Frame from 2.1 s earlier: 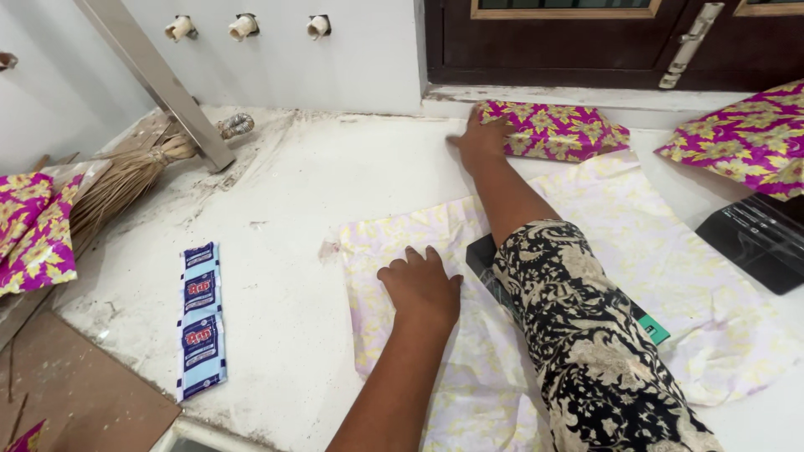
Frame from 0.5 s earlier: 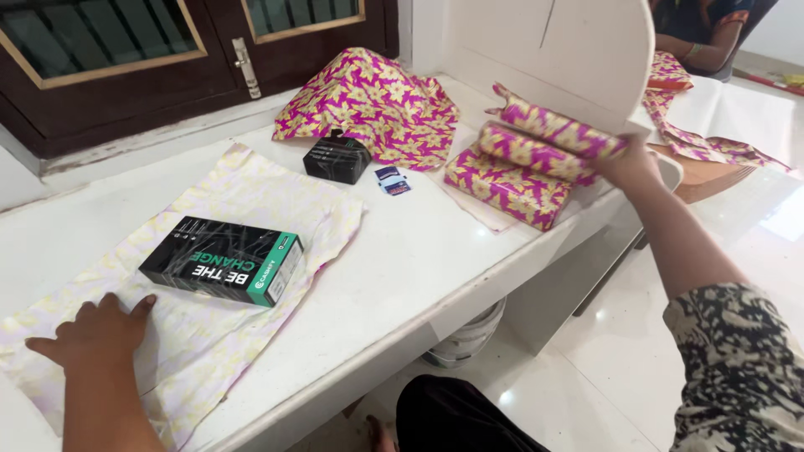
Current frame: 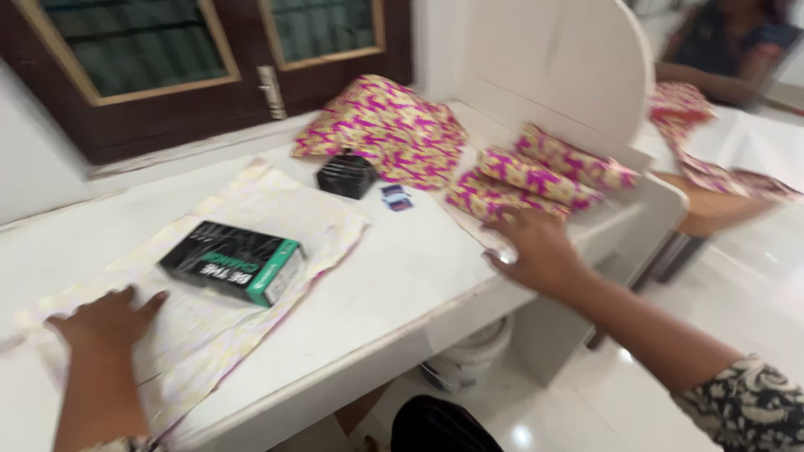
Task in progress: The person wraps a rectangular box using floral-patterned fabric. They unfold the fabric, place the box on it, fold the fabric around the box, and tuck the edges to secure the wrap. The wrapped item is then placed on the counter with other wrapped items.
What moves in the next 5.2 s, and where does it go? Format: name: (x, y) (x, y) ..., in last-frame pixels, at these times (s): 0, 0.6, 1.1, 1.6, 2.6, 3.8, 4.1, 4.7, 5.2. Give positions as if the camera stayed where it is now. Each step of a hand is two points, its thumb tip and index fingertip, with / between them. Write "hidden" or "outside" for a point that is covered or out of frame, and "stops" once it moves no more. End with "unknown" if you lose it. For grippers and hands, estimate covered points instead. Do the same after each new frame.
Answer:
black and green rectangular box: (232, 262) (197, 252) (190, 264) (209, 238) (209, 232) (202, 242) (203, 243) hidden hidden
pink floral wrapping sheet with white underside: (207, 299) (184, 284) (188, 295) (194, 282) (214, 266) (228, 256) (232, 244) (246, 229) (235, 231)
left hand: (163, 299)/(130, 292) (183, 307)/(158, 333) (188, 336)/(177, 348) (220, 337)/(186, 346) (242, 335)/(203, 352) (57, 380)/(44, 395) (51, 286)/(22, 300) (182, 185)/(178, 192) (254, 263)/(226, 242)
right hand: (489, 259)/(488, 226) (195, 272)/(223, 204) (199, 329)/(212, 252) (214, 289)/(204, 242) (190, 318)/(200, 251) (196, 300)/(201, 257) (203, 296)/(200, 261) (210, 268)/(228, 262) (279, 223)/(279, 214)

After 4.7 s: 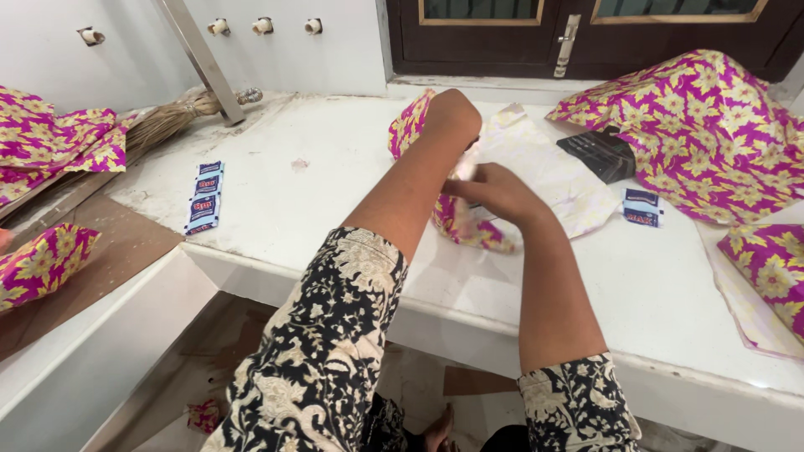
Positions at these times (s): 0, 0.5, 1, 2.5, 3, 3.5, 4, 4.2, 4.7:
pink floral wrapping sheet with white underside: (490, 176) (481, 171) (482, 167) (474, 173) (475, 161) (486, 165) (460, 166) (460, 167) (472, 171)
left hand: (467, 117)/(461, 121) (484, 204)/(474, 174) (480, 251)/(479, 195) (471, 252)/(481, 199) (467, 225)/(475, 175) (408, 141)/(382, 124) (394, 187)/(390, 138) (413, 211)/(374, 145) (422, 210)/(380, 152)
right hand: (451, 188)/(463, 193) (521, 184)/(525, 177) (530, 194)/(554, 212) (526, 229)/(552, 201) (475, 239)/(486, 190) (477, 225)/(486, 202) (502, 226)/(501, 202) (522, 215)/(513, 180) (467, 207)/(501, 176)

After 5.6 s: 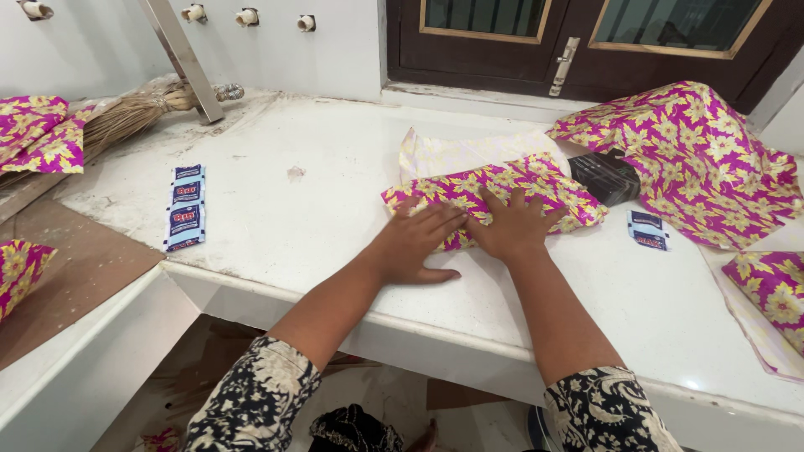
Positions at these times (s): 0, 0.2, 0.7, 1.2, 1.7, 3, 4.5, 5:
pink floral wrapping sheet with white underside: (492, 195) (491, 197) (491, 197) (490, 198) (487, 195) (491, 210) (499, 223) (500, 223)
left hand: (454, 274)/(460, 215) (454, 269)/(460, 212) (466, 208)/(457, 209) (503, 202)/(471, 181) (495, 199)/(474, 180) (441, 200)/(423, 202) (426, 146)/(427, 151) (455, 145)/(459, 145)
right hand: (461, 218)/(487, 191) (464, 219)/(485, 190) (479, 209)/(489, 187) (572, 183)/(588, 185) (502, 193)/(500, 179) (473, 203)/(498, 193) (468, 201)/(493, 190) (467, 201)/(504, 200)

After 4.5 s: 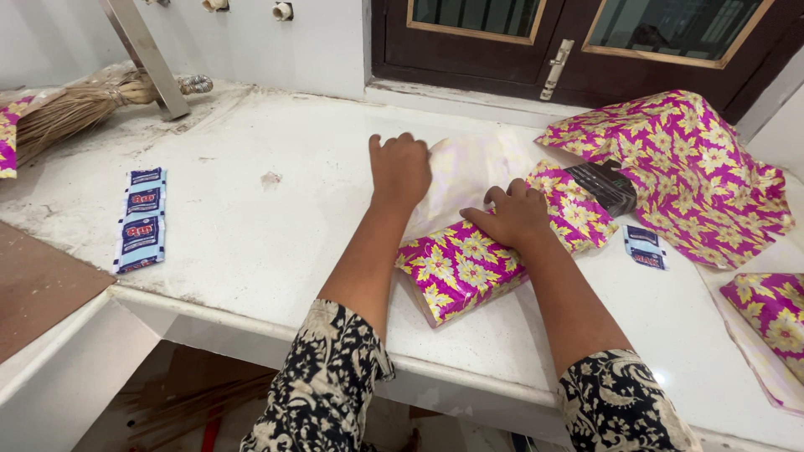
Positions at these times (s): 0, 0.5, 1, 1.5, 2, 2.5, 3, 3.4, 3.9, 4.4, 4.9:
pink floral wrapping sheet with white underside: (499, 239) (503, 241) (509, 242) (515, 257) (509, 258) (503, 236) (500, 240) (517, 250) (519, 259) (532, 253) (546, 261)
left hand: (420, 154)/(421, 160) (456, 158)/(461, 157) (483, 174)/(481, 177) (521, 225)/(519, 223) (517, 192)/(510, 196) (523, 275)/(524, 275) (518, 292)/(524, 292) (528, 295)/(535, 284) (520, 308)/(532, 296) (408, 270)/(424, 224) (432, 295)/(445, 245)
right hand: (465, 215)/(490, 202) (465, 216)/(502, 212) (487, 213)/(493, 208) (508, 220)/(505, 211) (501, 209)/(513, 198) (564, 196)/(563, 182) (581, 169)/(586, 171) (623, 243)/(633, 242) (493, 247)/(491, 214) (470, 273)/(482, 215) (470, 291)/(507, 234)

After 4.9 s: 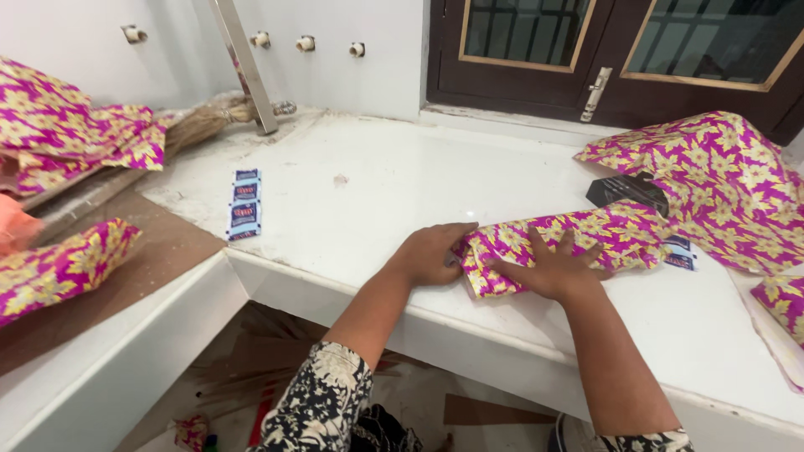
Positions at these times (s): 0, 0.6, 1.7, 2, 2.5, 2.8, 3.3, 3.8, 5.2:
pink floral wrapping sheet with white underside: (563, 246) (510, 209) (494, 199) (486, 192) (493, 193) stops
left hand: (462, 266)/(475, 225) (465, 261)/(473, 224) (445, 239)/(452, 231) (445, 240)/(451, 234) (448, 245)/(450, 248) (443, 243)/(450, 246) (451, 236)/(455, 226) (434, 228)/(434, 215) (452, 233)/(467, 209)
right hand: (495, 268)/(533, 228) (488, 240)/(485, 203) (477, 249)/(472, 217) (494, 247)/(471, 213) (496, 251)/(468, 220) (500, 249)/(488, 221) (495, 261)/(497, 222) (499, 241)/(492, 227) (506, 249)/(494, 223)

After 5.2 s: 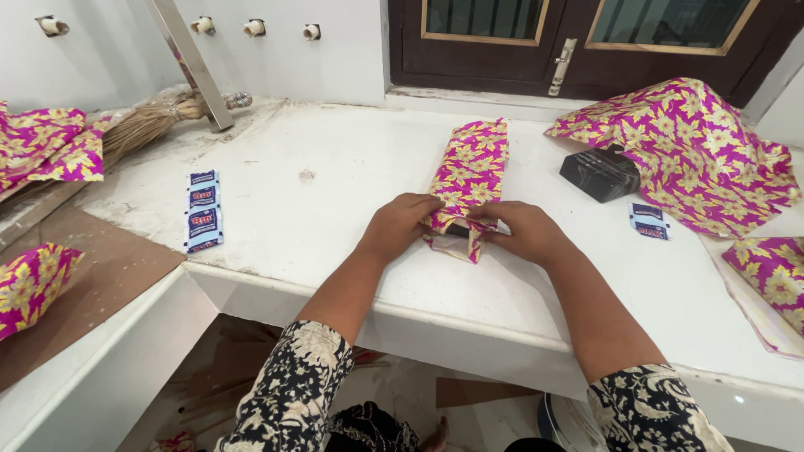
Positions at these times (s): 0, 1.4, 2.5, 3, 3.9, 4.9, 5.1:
pink floral wrapping sheet with white underside: (469, 182) (464, 178) (467, 175) (472, 214) (469, 200) (474, 172) (475, 174)
left hand: (428, 228)/(441, 201) (440, 233)/(446, 206) (443, 246)/(444, 231) (447, 250)/(448, 239) (454, 248)/(450, 207) (447, 218)/(452, 213) (449, 217)/(454, 213)
right hand: (485, 239)/(471, 213) (487, 237)/(473, 215) (486, 247)/(481, 237) (515, 253)/(487, 241) (477, 237)/(486, 229) (488, 232)/(489, 210) (496, 230)/(492, 212)

